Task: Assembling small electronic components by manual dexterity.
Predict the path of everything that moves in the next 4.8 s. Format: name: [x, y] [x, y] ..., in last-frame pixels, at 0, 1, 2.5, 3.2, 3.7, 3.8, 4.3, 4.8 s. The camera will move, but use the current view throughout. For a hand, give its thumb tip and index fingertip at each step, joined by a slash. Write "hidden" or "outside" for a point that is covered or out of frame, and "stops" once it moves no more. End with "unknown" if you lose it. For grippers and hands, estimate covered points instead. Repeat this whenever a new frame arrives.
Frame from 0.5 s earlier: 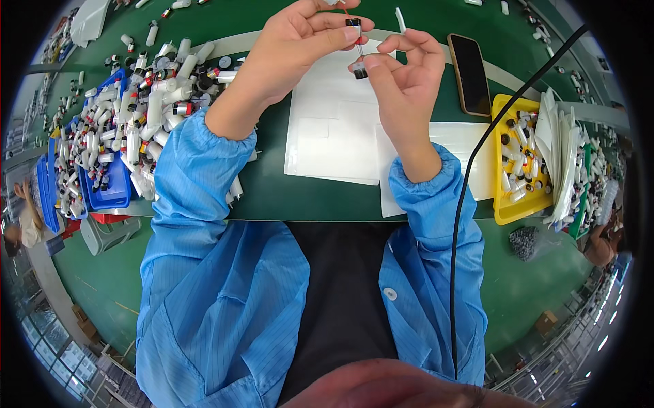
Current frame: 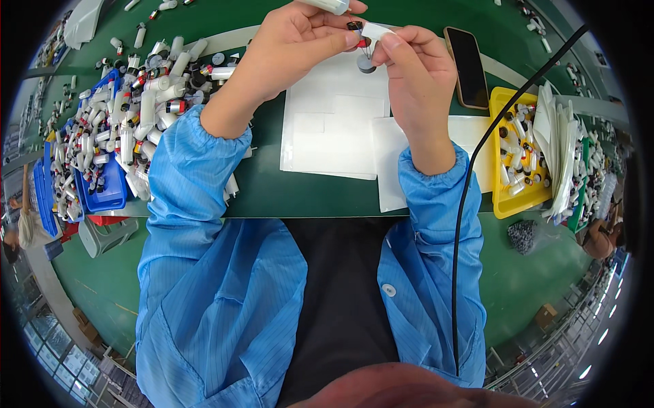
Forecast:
white cylindrical component with wired black and red caps: [349, 22] [351, 48] hidden hidden hidden hidden hidden hidden
small bunch of white cylindrical components: hidden hidden outside [132, 22] [123, 112] [129, 109] hidden hidden
left hand: [349, 37]/[355, 12] [368, 64]/[389, 26] [182, 1]/outside [124, 26]/[122, 21] [133, 131]/[138, 104] [125, 134]/[132, 93] outside outside
right hand: [389, 43]/[390, 32] [386, 53]/[374, 36] [346, 89]/[345, 74] [333, 83]/[334, 73] [325, 91]/[331, 81] [324, 91]/[331, 82] [317, 95]/[326, 89] [317, 93]/[325, 87]

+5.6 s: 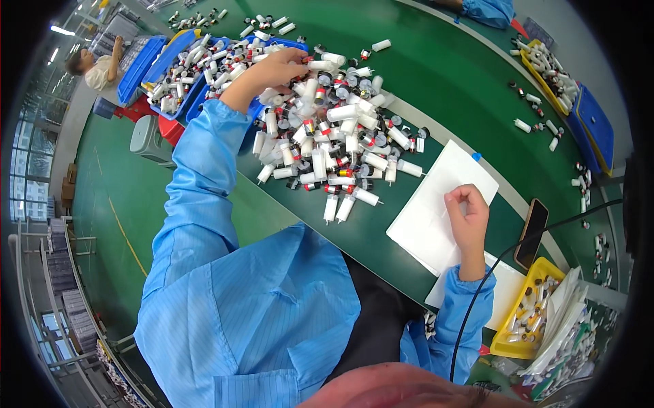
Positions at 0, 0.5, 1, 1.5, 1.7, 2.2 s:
white cylindrical component with wired black and red caps: [523, 125] [523, 125] [513, 117] [493, 142] [474, 163] [462, 164]
left hand: [308, 67]/[304, 56] [362, 114]/[370, 92] [508, 115]/[502, 104] [561, 96]/[552, 100] [471, 82]/[492, 112] [472, 151]/[477, 159]
right hand: [448, 197]/[453, 198] [438, 198]/[442, 196] [442, 206]/[444, 202] [465, 210]/[466, 200] [443, 218]/[449, 209] [444, 221]/[451, 210]

